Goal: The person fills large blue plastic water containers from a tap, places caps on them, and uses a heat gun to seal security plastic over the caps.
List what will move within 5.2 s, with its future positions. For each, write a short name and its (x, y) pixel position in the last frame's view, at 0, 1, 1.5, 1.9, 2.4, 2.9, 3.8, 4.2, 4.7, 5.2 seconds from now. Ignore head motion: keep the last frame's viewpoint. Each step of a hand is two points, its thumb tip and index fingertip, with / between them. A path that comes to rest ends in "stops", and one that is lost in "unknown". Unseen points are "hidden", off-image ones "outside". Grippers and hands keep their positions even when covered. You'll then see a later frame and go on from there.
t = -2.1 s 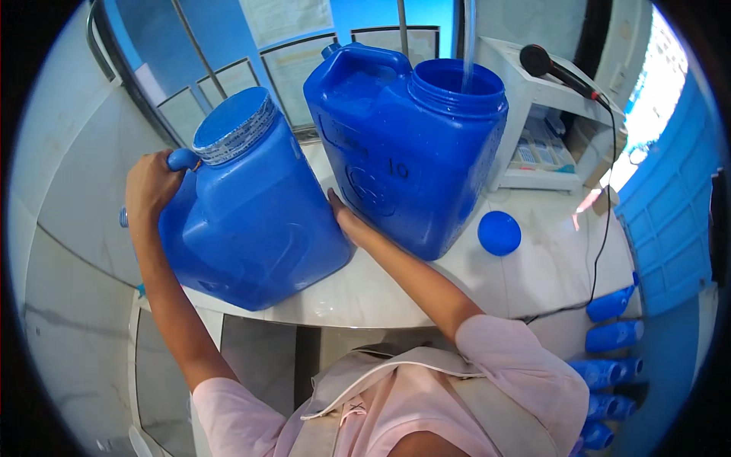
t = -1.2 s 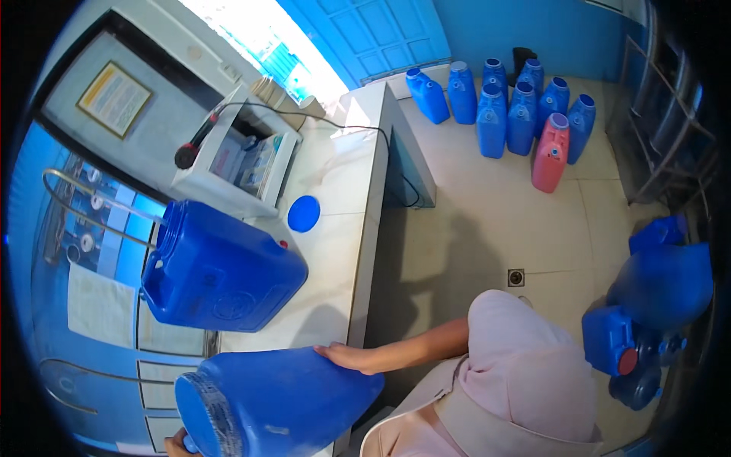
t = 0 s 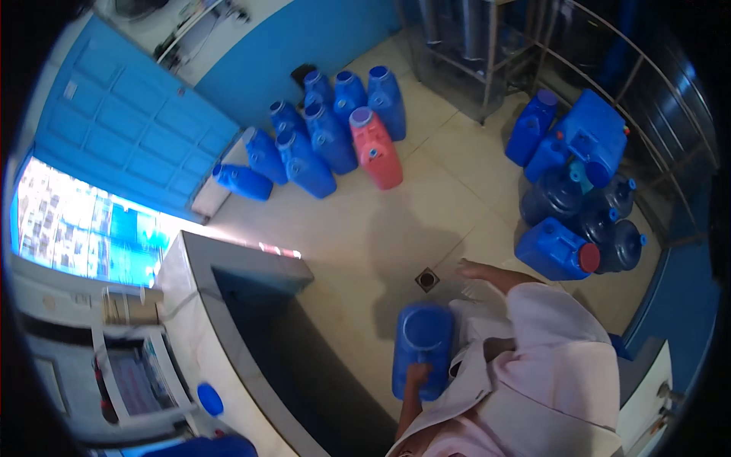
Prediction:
blue water container with sealed blue lid: (423, 348) (421, 164) (422, 121) (422, 121) (422, 121) (422, 121) (422, 121) (422, 121) hidden hidden
blue water container marked Living Light Academy: (555, 250) (555, 250) (555, 250) (555, 250) (552, 256) (446, 248) hidden hidden hidden hidden
red screw cap: (589, 257) (589, 257) (589, 257) (589, 257) (591, 266) (507, 228) outside outside outside outside
left hand: (433, 369)/(431, 368) (426, 184)/(423, 186) (393, 185)/(393, 185) (358, 230)/(359, 232) (390, 259)/(391, 258) (443, 259)/(454, 257) unknown
right hand: (452, 274)/(458, 261) (551, 212)/(552, 218) (520, 219)/(520, 224) (542, 260)/(544, 262) (557, 252)/(561, 244) (449, 260)/(447, 249) outside outside outside outside

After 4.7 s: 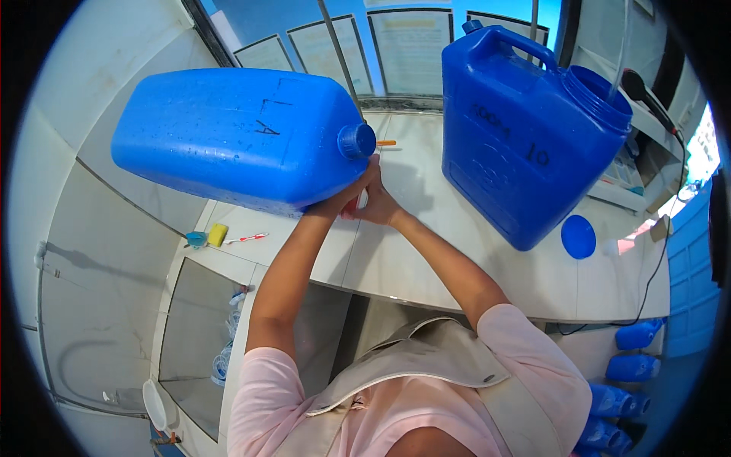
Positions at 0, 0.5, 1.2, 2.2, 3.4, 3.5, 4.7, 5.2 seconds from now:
blue water container marked Living Light Academy: (240, 137) (240, 120) (325, 155) (342, 152) (285, 152) stops
red screw cap: (373, 234) (405, 188) (427, 221) stops
left hand: (370, 160)/(365, 157) (359, 141)/(350, 134) (246, 53)/(256, 60) (250, 52)/(285, 57) (446, 240)/(447, 236) (444, 242)/(446, 237) (462, 221)/(454, 211) (420, 241)/(417, 235)
right hand: (344, 211)/(360, 159) (401, 210)/(411, 164) (402, 156)/(399, 160) (375, 113)/(355, 118) (539, 152)/(528, 153) (540, 153)/(530, 154) (595, 182)/(586, 180) (639, 177)/(636, 174)

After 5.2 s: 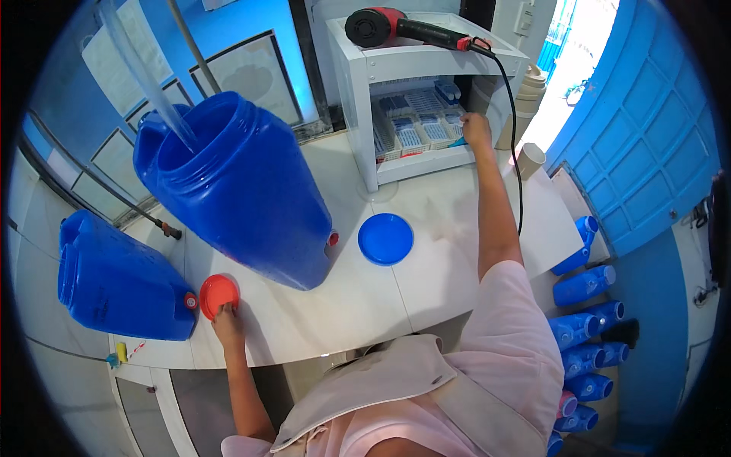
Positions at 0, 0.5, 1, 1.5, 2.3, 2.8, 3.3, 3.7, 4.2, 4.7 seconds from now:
printed plastic shrink seal: hidden hidden (394, 166) (241, 293) (113, 168) (141, 114) (151, 123) (151, 118) (152, 111) (147, 113)
left hand: (233, 311)/(230, 306) (238, 313)/(228, 302) (244, 282)/(244, 276) (231, 297)/(234, 298) (114, 175)/(118, 175) (136, 112)/(139, 116) (156, 107)/(155, 109) (166, 106)/(168, 106) (146, 104)/(153, 95) (146, 99)/(150, 98)
right hand: (464, 122)/(460, 119) (458, 123)/(459, 122) (416, 162)/(402, 166) (270, 295)/(255, 296) (227, 298)/(219, 288) (259, 301)/(250, 294) (258, 312)/(251, 305) (268, 258)/(302, 216) unknown

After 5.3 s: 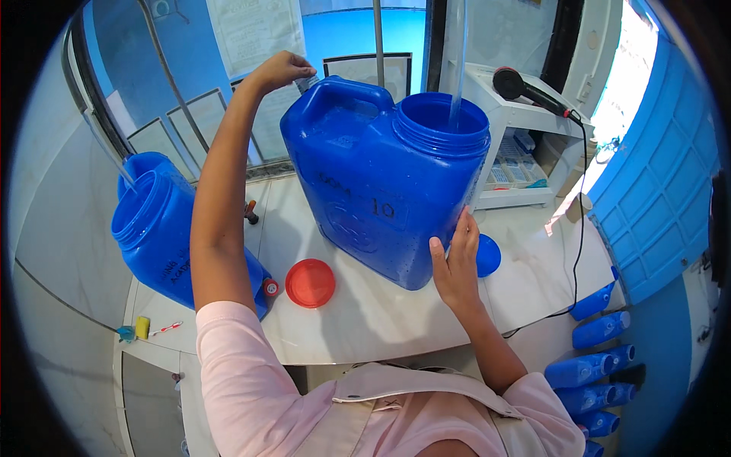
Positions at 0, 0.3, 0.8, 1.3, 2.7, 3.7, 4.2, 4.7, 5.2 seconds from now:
red and black heat gun: (525, 90) (525, 90) (525, 90) (525, 90) (555, 67) (439, 304) (410, 310) (399, 313) (367, 302)
printed plastic shrink seal: (306, 82) hidden hidden hidden hidden hidden hidden (297, 94) (297, 94)
printed plastic shrink seal: hidden hidden hidden (504, 166) (396, 327) (267, 291) stops
left hand: (314, 71)/(313, 70) (318, 75)/(312, 76) (291, 132)/(282, 123) (483, 250)/(485, 244) (366, 323)/(369, 327) (275, 293)/(271, 287) (282, 291)/(283, 289) (283, 290)/(281, 288) (265, 298)/(269, 291)
right hand: (434, 240)/(468, 211) (444, 241)/(469, 209) (510, 177)/(508, 171) (505, 163)/(503, 162) (562, 90)/(559, 91) (454, 343)/(440, 339) (420, 351)/(402, 332) (407, 352)/(390, 332) (375, 338)/(370, 335)

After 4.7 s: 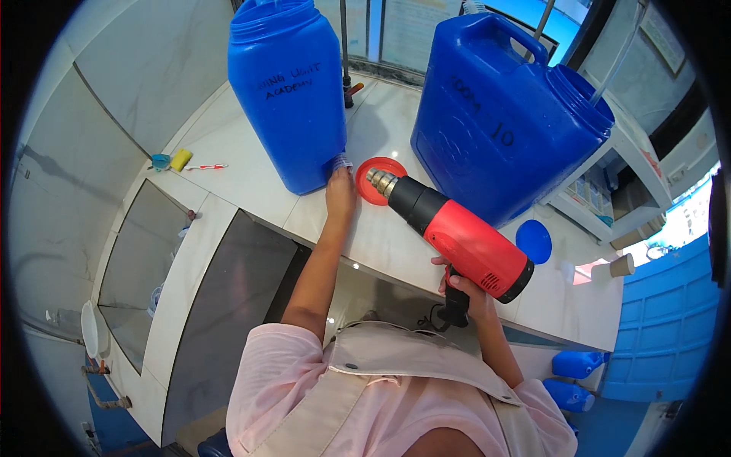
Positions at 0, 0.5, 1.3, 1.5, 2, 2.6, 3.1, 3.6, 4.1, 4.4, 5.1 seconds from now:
blue screw cap: (533, 242) (533, 242) (533, 242) (533, 242) (533, 242) (533, 242) (533, 242) (533, 242) (533, 242) (531, 239) (571, 254)
red and black heat gun: (463, 239) (436, 215) (405, 200) (402, 193) (406, 196) (406, 198) (627, 283) (642, 117) (633, 126) stops
pink wiping cloth: (654, 163) (654, 163) (654, 163) (654, 163) (654, 163) (654, 163) (654, 163) (654, 163) (670, 156) (672, 226) (498, 233)
left hand: (349, 175)/(348, 171) (328, 173)/(333, 170) (327, 172)/(336, 164) (325, 174)/(334, 164) (325, 175)/(335, 165) (253, 226)/(258, 212) (326, 190)/(336, 176) (388, 230)/(393, 215) (509, 270)/(513, 259) (525, 270)/(530, 257) (565, 269)/(565, 266)
right hand: (452, 279)/(442, 254) (428, 252)/(421, 249) (395, 229)/(394, 228) (393, 222)/(392, 220) (399, 224)/(397, 221) (402, 227)/(400, 228) (604, 306)/(604, 293) (641, 138)/(642, 128) (677, 156)/(676, 159) (683, 194)/(683, 187) (499, 238)/(501, 222)

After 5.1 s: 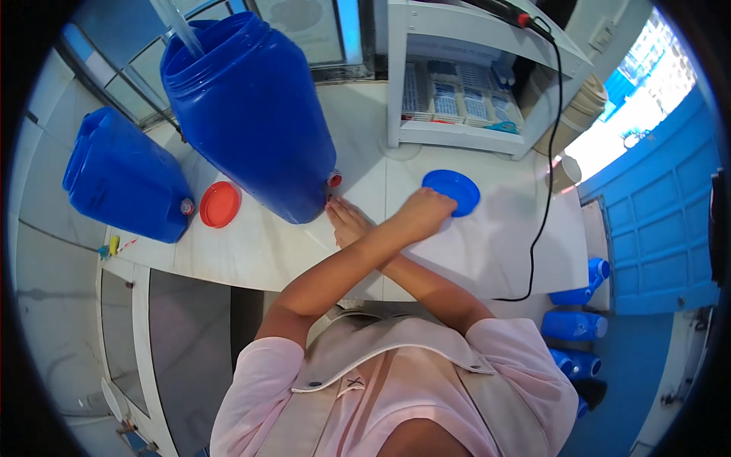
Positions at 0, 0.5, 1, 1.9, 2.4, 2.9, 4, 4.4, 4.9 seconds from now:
red screw cap: (219, 205) (219, 205) (206, 220) (156, 283) (244, 219) (236, 223) stops
pink wiping cloth: (336, 208) (368, 165) (254, 242) (205, 186) (183, 256) (150, 248) (145, 374) (151, 423) (126, 360)
left hand: (440, 216)/(441, 212) (328, 248)/(332, 237) (207, 236)/(207, 234) (159, 307)/(161, 302) (248, 247)/(247, 242) (131, 352)/(132, 346) (132, 395)/(133, 391) (133, 428)/(134, 428) (120, 356)/(122, 355)
right hand: (346, 210)/(343, 192) (365, 189)/(367, 163) (256, 262)/(254, 241) (213, 193)/(206, 176) (180, 270)/(173, 252) (146, 252)/(144, 236) (149, 376)/(140, 368) (139, 421)/(141, 424) (114, 356)/(115, 353)

